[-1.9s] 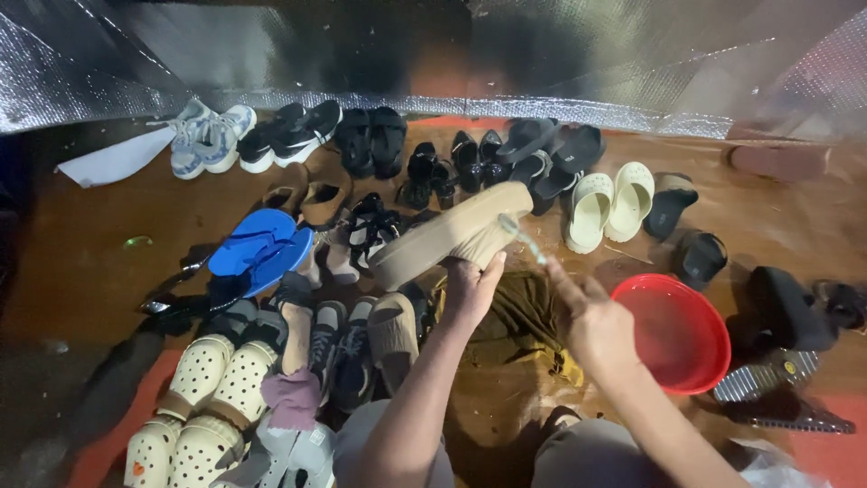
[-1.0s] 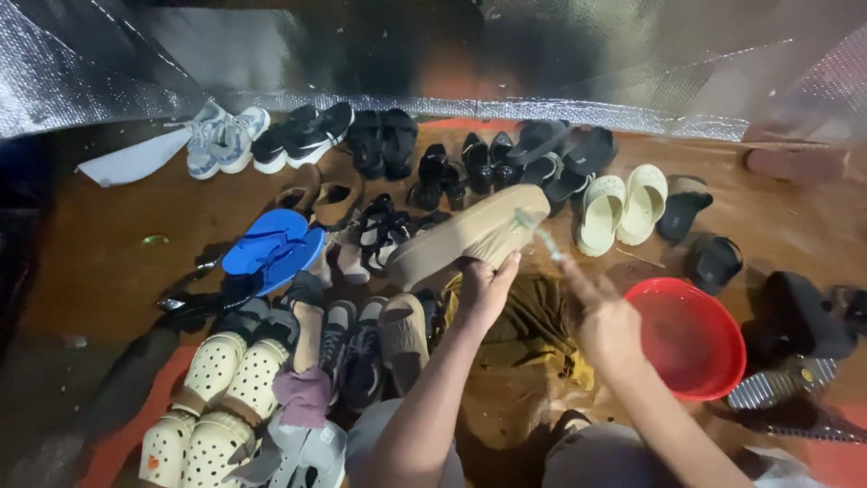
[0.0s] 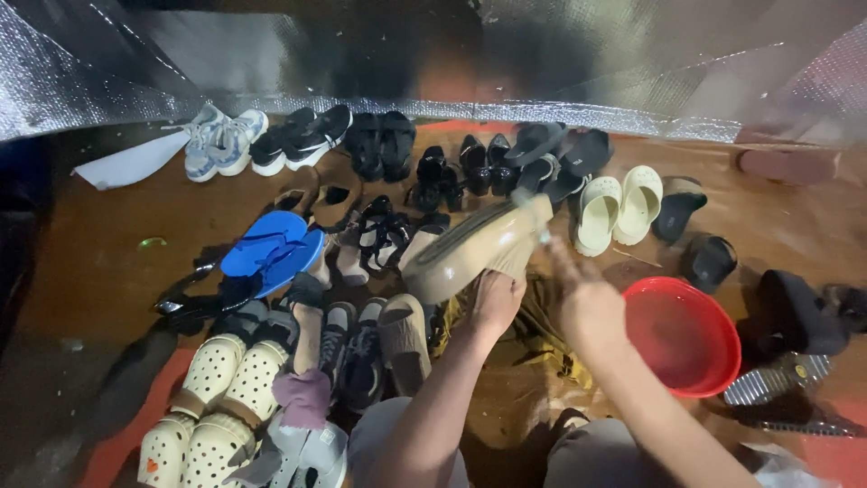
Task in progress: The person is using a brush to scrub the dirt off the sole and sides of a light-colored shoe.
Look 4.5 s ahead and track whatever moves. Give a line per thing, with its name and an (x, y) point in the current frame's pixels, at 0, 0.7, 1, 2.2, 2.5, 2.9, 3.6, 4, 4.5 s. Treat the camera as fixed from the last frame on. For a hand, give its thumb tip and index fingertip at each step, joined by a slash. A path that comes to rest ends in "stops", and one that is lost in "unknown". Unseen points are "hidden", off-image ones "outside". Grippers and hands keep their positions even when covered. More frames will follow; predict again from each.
beige slide sandal: (480, 247) (483, 252) (488, 249) (505, 249) (500, 248) (485, 241) (485, 267) (519, 300) (519, 300)
toothbrush: (538, 225) (511, 266) (518, 242) (511, 256) (543, 237) (562, 225) (682, 307) (714, 384) (687, 331)
left hand: (521, 273)/(515, 293) (528, 259)/(518, 287) (538, 263)/(529, 291) (541, 275)/(544, 295) (542, 280)/(533, 298) (531, 276)/(520, 293) (515, 269)/(501, 279) (533, 300)/(514, 292) (533, 313)/(522, 301)
right hand: (559, 285)/(549, 247) (539, 307)/(528, 287) (536, 308)/(538, 282) (544, 307)/(542, 291) (575, 292)/(568, 258) (578, 278)/(573, 246) (666, 341)/(668, 334) (685, 413)/(696, 404) outside

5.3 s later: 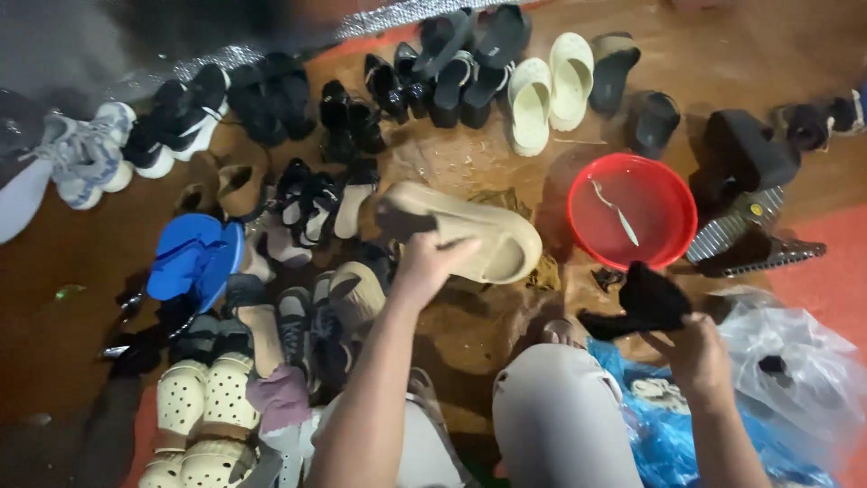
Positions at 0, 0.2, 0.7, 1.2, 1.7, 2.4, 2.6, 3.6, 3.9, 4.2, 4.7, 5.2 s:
beige slide sandal: (461, 233) (454, 222) (403, 203) (396, 191) (404, 190) (403, 185) (415, 191) (361, 182) (348, 185) (353, 185) (343, 183) (345, 188)
black cloth: (642, 304) (610, 252) (409, 193) (457, 197) (383, 164) (441, 127) (402, 100) (426, 165) (365, 177) (401, 155) (420, 146) (413, 162)
left hand: (471, 246)/(465, 250) (480, 262)/(467, 251) (472, 240)/(449, 255) (447, 227)/(433, 222) (469, 233)/(456, 217) (446, 225)/(431, 213) (458, 229)/(440, 218) (416, 204)/(401, 202) (419, 215)/(404, 200) (407, 204)/(401, 210) (382, 191)/(390, 211) (346, 194)/(369, 188)
right hand: (692, 323)/(682, 314) (664, 259)/(656, 252) (418, 201)/(426, 199) (471, 209)/(460, 197) (389, 168)/(379, 155) (465, 120)/(460, 112) (436, 100)/(435, 82) (463, 178)/(447, 163) (402, 184)/(375, 162) (432, 169)/(415, 138) (434, 144)/(430, 111) (430, 188)/(423, 171)

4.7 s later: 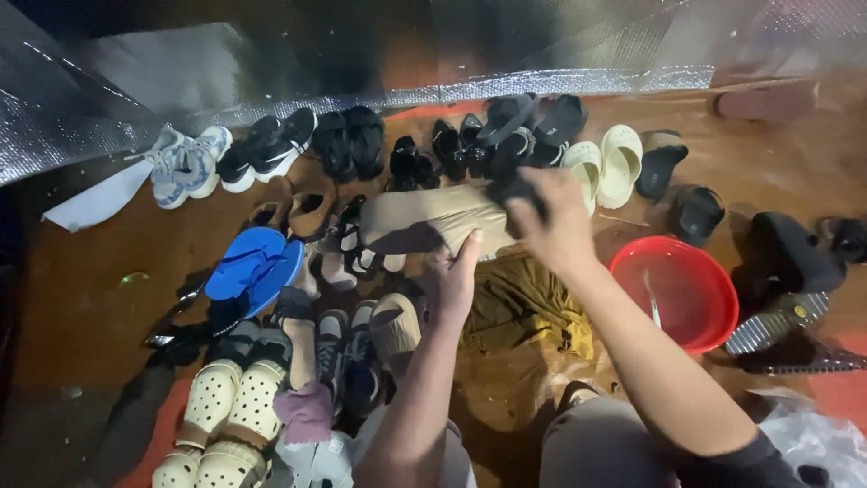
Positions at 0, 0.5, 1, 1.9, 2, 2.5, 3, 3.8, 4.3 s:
beige slide sandal: (440, 220) (437, 225) (446, 234) (446, 218) (456, 221) (465, 231) (459, 225) (453, 230) (477, 253)
black cloth: (518, 198) (503, 211) (502, 203) (507, 226) (546, 198) (515, 193) (506, 212) (499, 221) (515, 193)
left hand: (474, 231)/(475, 251) (440, 229)/(454, 228) (453, 211)/(463, 221) (432, 210)/(439, 228) (439, 207)/(449, 211) (468, 211)/(476, 218) (425, 217)/(425, 222) (438, 218)/(435, 216) (446, 233)/(467, 241)
right hand: (525, 198)/(528, 171) (509, 236)/(506, 221) (496, 227)/(496, 210) (523, 247)/(516, 225) (556, 219)/(558, 199) (524, 211)/(529, 182) (503, 218)/(511, 207) (497, 226)/(501, 225) (521, 198)/(521, 208)

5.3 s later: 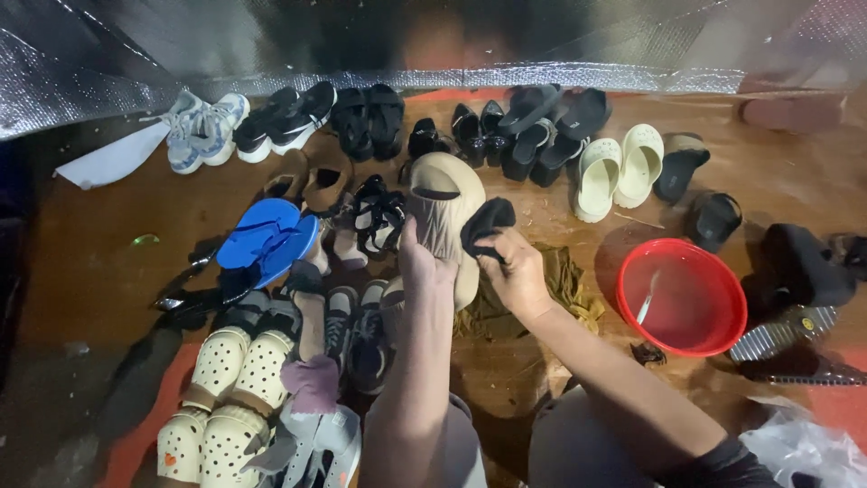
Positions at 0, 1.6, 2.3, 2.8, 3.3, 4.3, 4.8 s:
beige slide sandal: (444, 217) (511, 250) (519, 253) (509, 248) (497, 243) (449, 227) (459, 223)
toothbrush: (649, 297) (649, 297) (668, 285) (676, 290) (673, 307) (486, 244) (481, 243)
black cloth: (486, 226) outside hidden hidden hidden hidden hidden
left hand: (406, 212)/(420, 206) (515, 250)/(499, 257) (528, 256)/(506, 251) (516, 251)/(493, 253) (500, 252)/(490, 243) (430, 202)/(437, 218) (428, 204)/(440, 209)
right hand: (477, 255)/(474, 249) (711, 399)/(686, 408) (633, 328)/(640, 334) (650, 332)/(662, 337) (666, 342)/(677, 343) (525, 280)/(532, 270) (524, 273)/(509, 251)

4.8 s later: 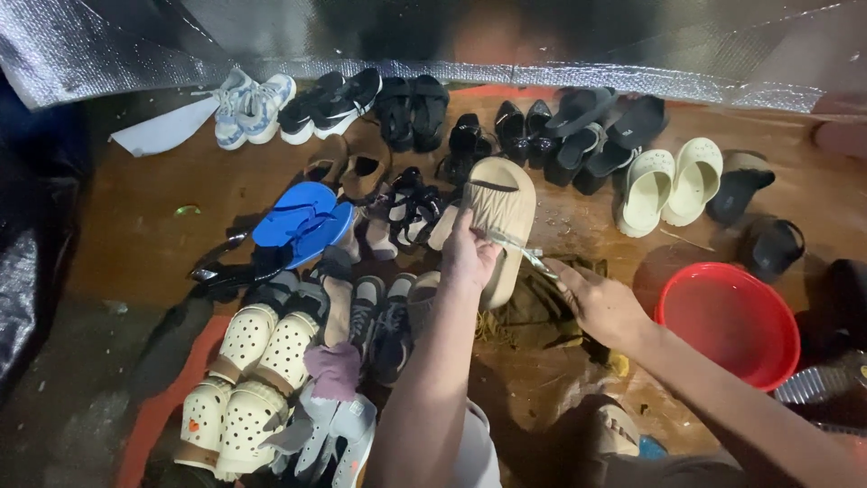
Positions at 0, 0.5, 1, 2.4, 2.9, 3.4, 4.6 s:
beige slide sandal: (497, 224) (507, 226) (508, 236) (504, 233) (506, 246) (518, 252) (495, 224)
toothbrush: (528, 253) (540, 254) (546, 249) (550, 272) (575, 277) (592, 250) (578, 258)
left hand: (467, 201)/(479, 207) (471, 196)/(476, 209) (472, 198)/(481, 211) (457, 222)/(472, 214) (467, 208)/(459, 227) (483, 218)/(473, 227) (499, 210)/(500, 228)
right hand: (562, 283)/(548, 258) (565, 284)/(557, 258) (576, 282)/(571, 258) (570, 283)/(581, 282) (594, 278)/(601, 283) (602, 271)/(607, 276) (607, 283)/(620, 297)

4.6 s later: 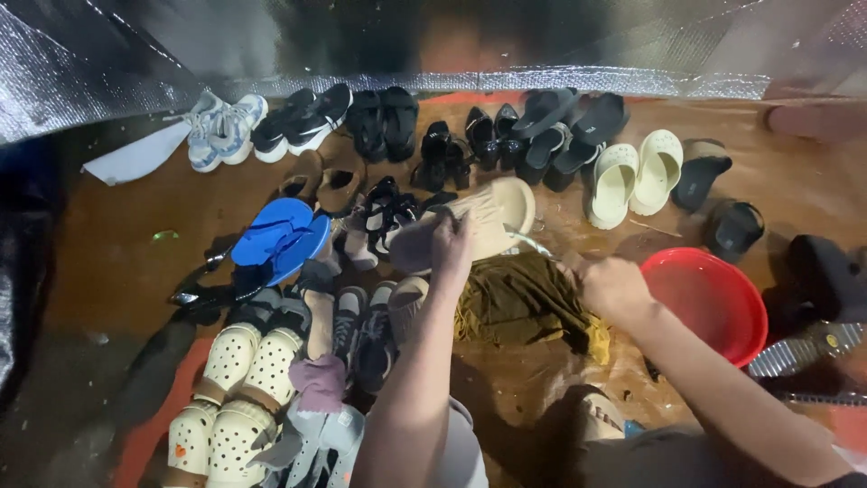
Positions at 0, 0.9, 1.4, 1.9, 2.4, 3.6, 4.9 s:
beige slide sandal: (467, 225) (462, 222) (453, 223) (464, 237) (472, 231) (512, 246) (476, 220)
toothbrush: (534, 245) (549, 216) (542, 240) (553, 225) (560, 215) (583, 196) (498, 240)
left hand: (470, 212)/(473, 229) (482, 221)/(474, 242) (483, 222)/(476, 235) (489, 229)/(481, 239) (471, 217)/(467, 226) (516, 226)/(499, 229) (467, 206)/(468, 221)
right hand: (579, 275)/(593, 288) (601, 255)/(605, 260) (602, 262)/(604, 267) (599, 251)/(595, 246) (594, 250)/(606, 256) (560, 232)/(594, 209) (535, 269)/(519, 244)

